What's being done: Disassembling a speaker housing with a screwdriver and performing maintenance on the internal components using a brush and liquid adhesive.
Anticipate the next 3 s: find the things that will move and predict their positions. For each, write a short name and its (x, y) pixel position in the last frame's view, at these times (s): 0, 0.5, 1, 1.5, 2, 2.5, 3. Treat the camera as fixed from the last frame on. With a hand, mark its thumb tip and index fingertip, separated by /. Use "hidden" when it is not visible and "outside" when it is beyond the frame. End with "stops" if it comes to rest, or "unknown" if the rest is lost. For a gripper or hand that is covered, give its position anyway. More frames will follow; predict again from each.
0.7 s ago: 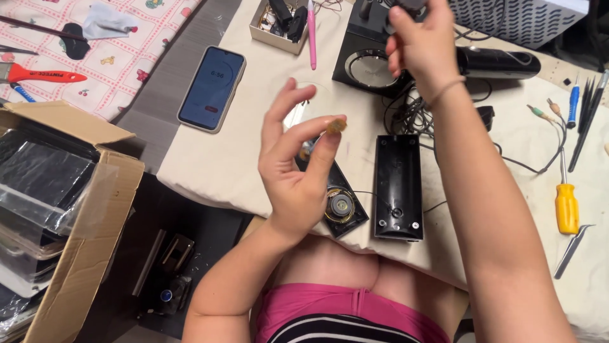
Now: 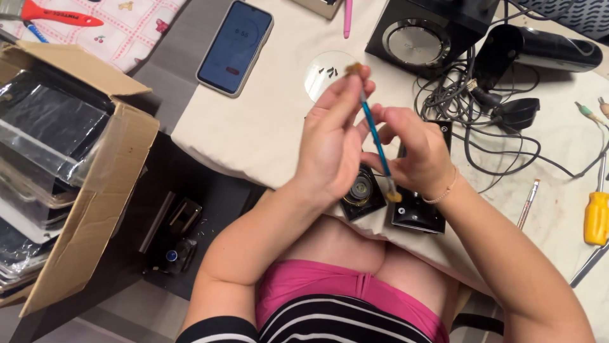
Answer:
blue double-ended brush: (374, 132) (383, 165) (384, 171) (394, 174) (388, 191) (387, 197) (381, 191)
black speaker housing half with driver: (354, 176) (344, 159) (352, 157) stops
left hand: (356, 83)/(361, 71) (331, 126)/(310, 120) (297, 103)/(357, 94) (294, 95)/(360, 102) (303, 95)/(366, 110) (321, 108)/(366, 111) (324, 112)/(370, 115)
right hand: (362, 158)/(390, 115) (351, 190)/(380, 139) (352, 185)/(374, 150) (381, 161)/(374, 152) (376, 177)/(362, 175) (376, 186)/(363, 183) (368, 182)/(374, 176)

